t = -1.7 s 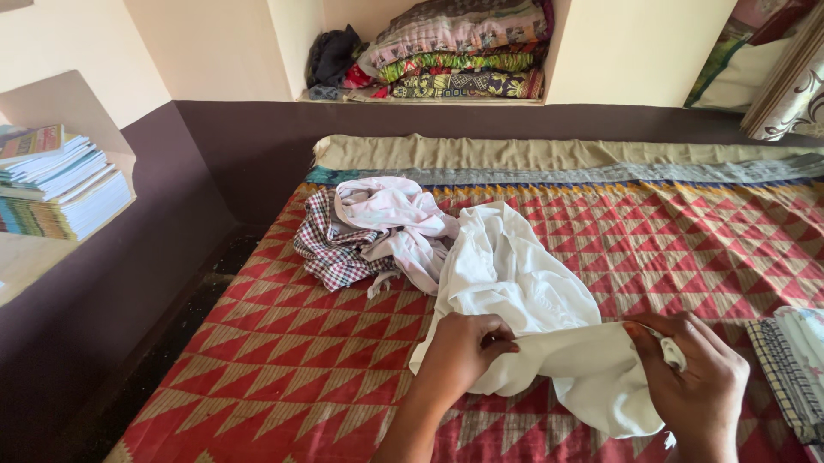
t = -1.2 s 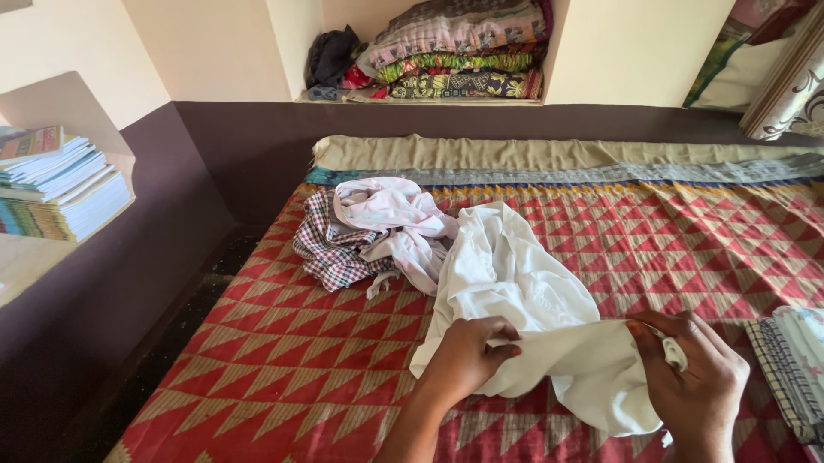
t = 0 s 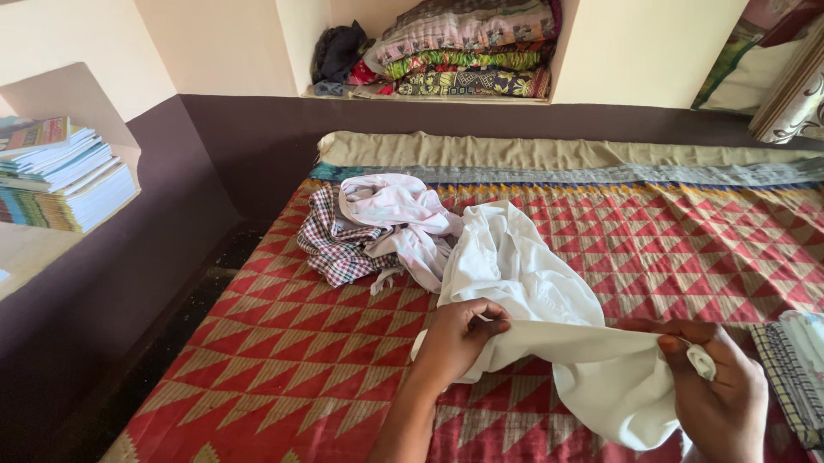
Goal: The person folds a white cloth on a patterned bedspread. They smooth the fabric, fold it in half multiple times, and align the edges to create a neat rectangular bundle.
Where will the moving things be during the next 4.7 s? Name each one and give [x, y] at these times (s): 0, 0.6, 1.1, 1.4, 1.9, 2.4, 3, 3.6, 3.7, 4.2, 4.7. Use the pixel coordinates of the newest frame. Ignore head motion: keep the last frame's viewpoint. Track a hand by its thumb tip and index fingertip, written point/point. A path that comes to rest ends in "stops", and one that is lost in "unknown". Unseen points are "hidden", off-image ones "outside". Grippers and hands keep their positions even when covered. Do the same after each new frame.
white fringed cloth: [541, 315] [531, 303] [521, 304] [527, 302] [521, 302] [528, 300] [528, 306] [526, 309] [528, 309] [523, 306] [526, 312]
left hand: [504, 329]/[503, 324] [526, 348]/[525, 336] [508, 362]/[530, 341] [489, 364]/[517, 349] [501, 357]/[517, 337] [443, 330]/[445, 321] [563, 419]/[558, 368] [521, 370]/[529, 350] [514, 371]/[528, 354] [534, 377]/[529, 344] [507, 340]/[510, 323]
right hand: [664, 339]/[661, 333] [547, 360]/[561, 325] [537, 366]/[546, 355] [553, 360]/[563, 351] [574, 328]/[583, 321] [608, 320]/[619, 319] [586, 344]/[584, 332] [550, 355]/[558, 341] [561, 344]/[569, 333] [561, 347]/[561, 330] [562, 315]/[572, 306]

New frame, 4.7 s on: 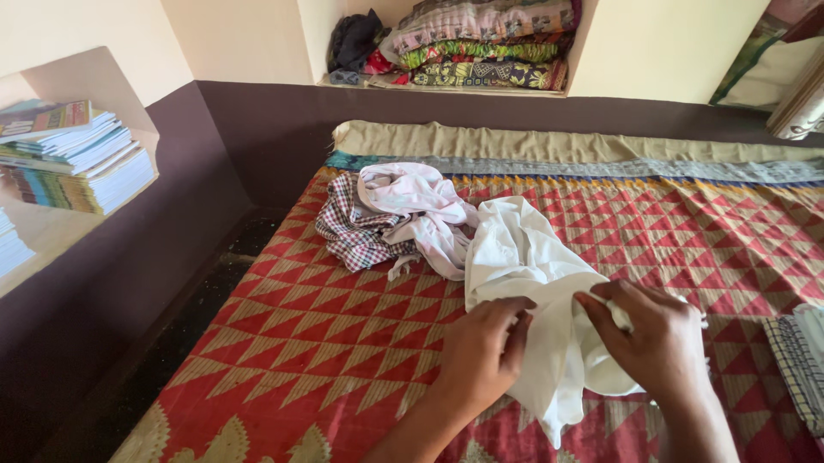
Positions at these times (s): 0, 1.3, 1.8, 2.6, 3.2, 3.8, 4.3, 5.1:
white fringed cloth: [547, 298] [586, 297] [584, 293] [559, 294] [571, 294] [579, 293] [552, 310] [746, 292]
left hand: [528, 324]/[532, 308] [547, 379]/[554, 361] [505, 316]/[505, 305] [500, 367]/[501, 353] [471, 297]/[465, 278] [481, 328]/[476, 298] [449, 300]/[443, 282] [686, 384]/[697, 375]
right hand: [583, 302]/[593, 293] [696, 214]/[694, 219] [685, 226]/[686, 233] [607, 262]/[605, 270] [657, 241]/[664, 254] [654, 264]/[673, 262] [608, 365]/[616, 332] [638, 283]/[640, 274]

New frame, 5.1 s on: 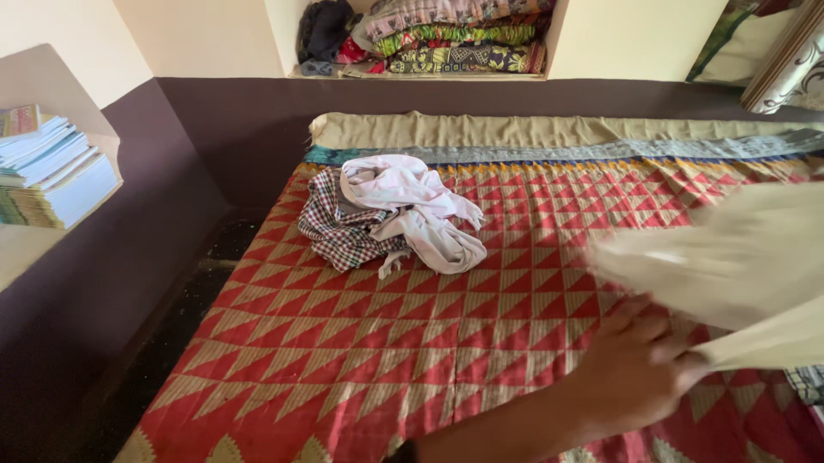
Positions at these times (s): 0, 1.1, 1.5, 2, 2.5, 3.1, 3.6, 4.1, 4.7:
white fringed cloth: [734, 270] [534, 324] [524, 320] [515, 307] [520, 290] [518, 289] [523, 298] [520, 299] [516, 310]
left hand: [682, 370]/[692, 360] [432, 303]/[419, 269] [396, 276]/[404, 259] [363, 260]/[363, 248] [349, 279]/[347, 268] [338, 268]/[341, 271] [373, 303]/[371, 277] [363, 296]/[360, 273] [344, 283]/[345, 276]
right hand: [625, 264]/[627, 256] [511, 258]/[499, 250] [538, 264]/[519, 249] [517, 264]/[516, 259] [496, 334]/[505, 325] [469, 300]/[466, 295] [425, 392]/[420, 346] [441, 462]/[439, 451] [458, 412]/[432, 398]

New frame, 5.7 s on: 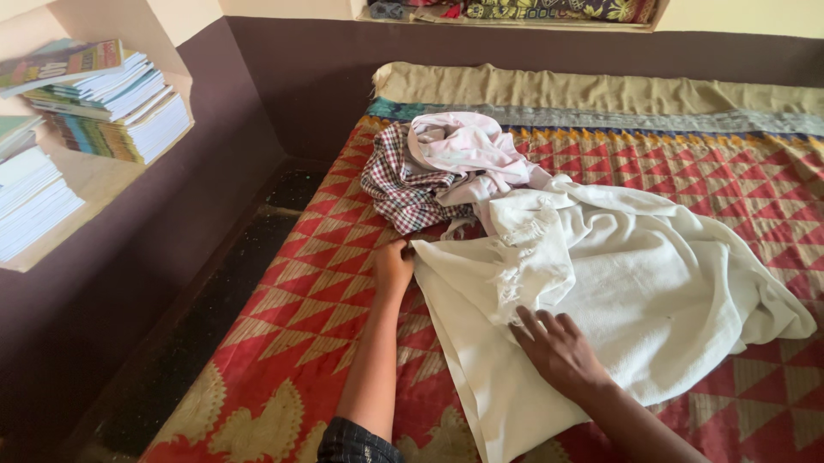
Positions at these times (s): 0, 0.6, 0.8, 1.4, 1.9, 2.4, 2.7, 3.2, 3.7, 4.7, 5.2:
right hand: [534, 344]/[515, 320] [506, 384]/[496, 355] [510, 376]/[486, 352] [565, 314]/[562, 296] [468, 397]/[481, 387] [459, 417]/[467, 397] [473, 438]/[470, 416] [487, 392]/[493, 366] [498, 368]/[504, 348] [504, 350]/[496, 344] [521, 358]/[515, 361]

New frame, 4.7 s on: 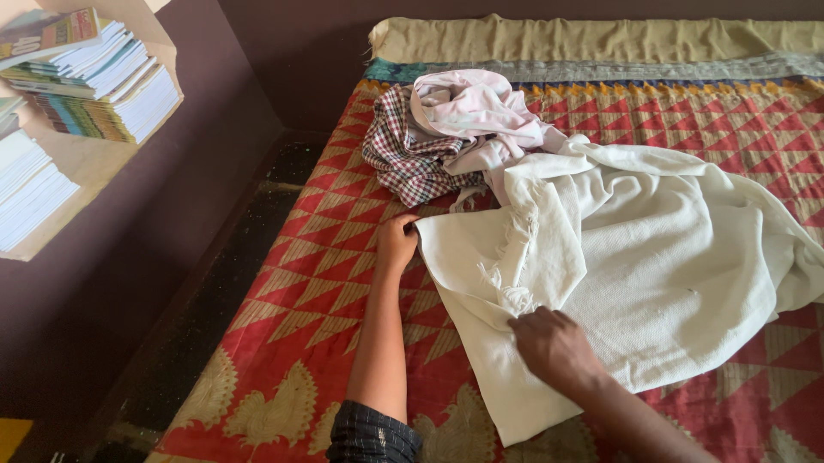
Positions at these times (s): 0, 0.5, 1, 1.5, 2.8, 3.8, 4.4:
white fringed cloth: [608, 273] [615, 273] [606, 259] [601, 256] [507, 288] [506, 283] [511, 289]
left hand: [416, 228]/[418, 217] [416, 215]/[421, 213] [407, 216]/[403, 206] [408, 214]/[406, 207] [417, 242]/[417, 223] [554, 321]/[543, 274] [573, 321]/[568, 291]
right hand: [518, 324]/[509, 319] [538, 334]/[533, 338] [497, 380]/[482, 358] [507, 403]/[485, 374] [605, 294]/[591, 272] outside [776, 369]/[782, 352]

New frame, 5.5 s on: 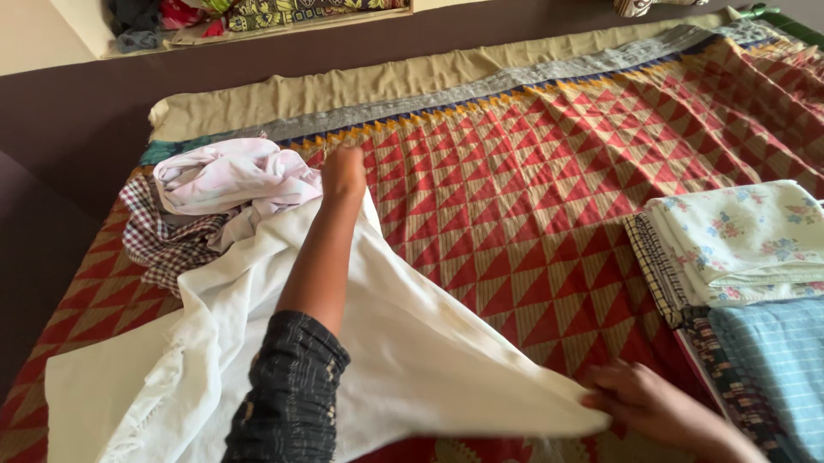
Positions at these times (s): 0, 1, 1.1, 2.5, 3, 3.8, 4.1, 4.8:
white fringed cloth: [341, 341] [332, 352] [330, 351] [378, 369] [352, 384] [380, 347] [383, 350] [371, 377]
left hand: [356, 166]/[356, 165] [363, 253]/[366, 237] [352, 225]/[352, 213] [312, 231]/[302, 225] [324, 344]/[349, 315] [363, 225]/[362, 220] [347, 235]/[348, 236] [318, 258]/[304, 276]
right hand: [587, 402]/[586, 388] [607, 426]/[617, 427] [609, 430]/[618, 429] [621, 384]/[630, 361] [461, 356]/[449, 303] [397, 297]/[412, 277] [411, 285]/[422, 282] [402, 299]/[414, 294]

